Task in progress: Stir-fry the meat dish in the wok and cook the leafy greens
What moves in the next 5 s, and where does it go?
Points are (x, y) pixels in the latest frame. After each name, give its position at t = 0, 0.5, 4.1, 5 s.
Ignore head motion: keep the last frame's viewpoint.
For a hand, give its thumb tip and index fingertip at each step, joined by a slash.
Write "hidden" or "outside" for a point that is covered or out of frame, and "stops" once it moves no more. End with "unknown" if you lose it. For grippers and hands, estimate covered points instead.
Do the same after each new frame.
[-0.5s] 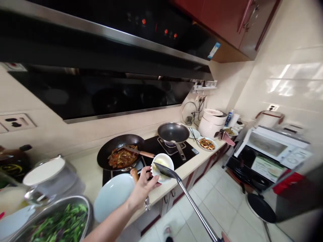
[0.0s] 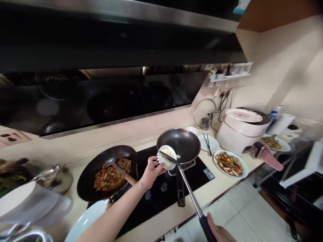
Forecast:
small white bowl of chopped garlic: (167, 157) (175, 145) hidden hidden
black spatula with steel shaft: hidden (204, 160) hidden (183, 190)
left hand: (166, 161)/(158, 159) (175, 148)/(168, 150) unknown

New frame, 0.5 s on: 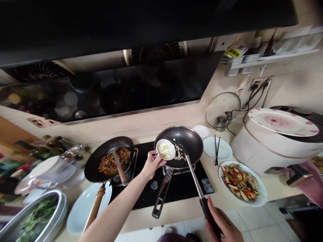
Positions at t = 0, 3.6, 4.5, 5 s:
black spatula with steel shaft: (194, 176) hidden (157, 206) (184, 154)

